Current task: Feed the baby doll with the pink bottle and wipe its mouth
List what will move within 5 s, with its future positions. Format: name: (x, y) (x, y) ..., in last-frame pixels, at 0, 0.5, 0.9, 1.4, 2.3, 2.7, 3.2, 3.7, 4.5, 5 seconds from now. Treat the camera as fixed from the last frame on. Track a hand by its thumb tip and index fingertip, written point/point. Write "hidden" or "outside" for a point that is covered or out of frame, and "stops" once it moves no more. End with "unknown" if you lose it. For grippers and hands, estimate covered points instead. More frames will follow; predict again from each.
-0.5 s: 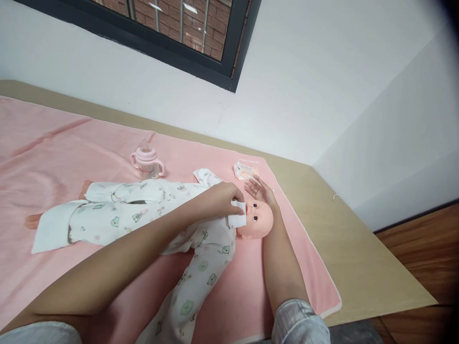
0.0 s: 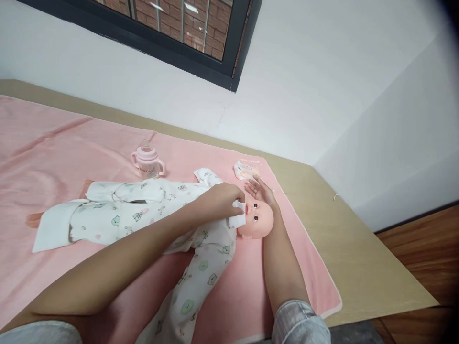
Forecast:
white wipe: (238, 214) (236, 210) (238, 206) (240, 201) (247, 201) (246, 202) (245, 201) (241, 210) (240, 211) (238, 206)
left hand: (239, 210)/(236, 213) (235, 207)/(237, 209) (234, 204)/(238, 205) (237, 201)/(241, 203) (242, 201)/(249, 208) (241, 202)/(249, 209) (241, 199)/(247, 203) (237, 208)/(244, 210) (240, 209)/(236, 212) (237, 206)/(235, 209)

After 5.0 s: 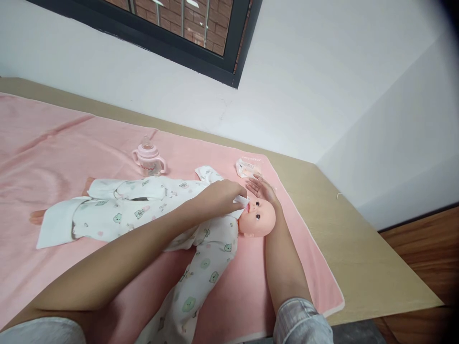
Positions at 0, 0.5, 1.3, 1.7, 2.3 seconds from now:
white wipe: (240, 204) (240, 200) (248, 198) (250, 202) (247, 195)
left hand: (238, 204)/(237, 207) (239, 199)/(241, 201) (243, 198)/(249, 204) (245, 202)/(251, 208) (241, 194)/(249, 198)
right hand: (258, 175)/(254, 176) (257, 176)/(254, 176) (257, 176)/(254, 176) (258, 177)/(255, 175) (267, 173)/(263, 171)

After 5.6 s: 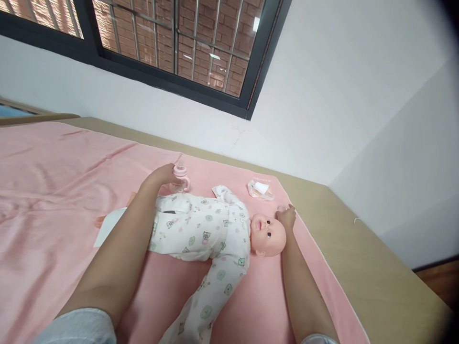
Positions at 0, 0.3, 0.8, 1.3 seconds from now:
pink baby bottle with handles: (180, 177) (179, 175) (186, 170) (213, 173)
left hand: (183, 183)/(179, 175) (183, 180)/(177, 171) (191, 176)/(185, 165) (217, 180)/(213, 166)

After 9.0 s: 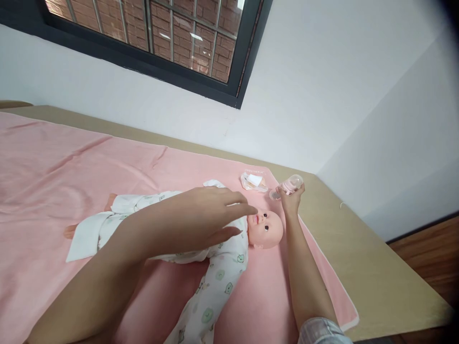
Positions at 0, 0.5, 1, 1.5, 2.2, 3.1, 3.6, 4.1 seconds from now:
pink baby bottle with handles: (284, 188) (263, 178) (244, 186) (238, 181) (176, 168) (166, 174) stops
clear bottle cap: (296, 183) (278, 163) (256, 177) (274, 173) hidden (275, 201) stops
left hand: (235, 224)/(256, 211) (249, 195)/(251, 162) (245, 198)/(258, 173) (226, 193)/(241, 165) (176, 175)/(177, 160) (168, 181)/(165, 166) (167, 182)/(164, 174) (164, 178)/(155, 157)
right hand: (279, 188)/(302, 182) (256, 184)/(284, 154) (238, 193)/(254, 162) (266, 179)/(285, 156) unknown

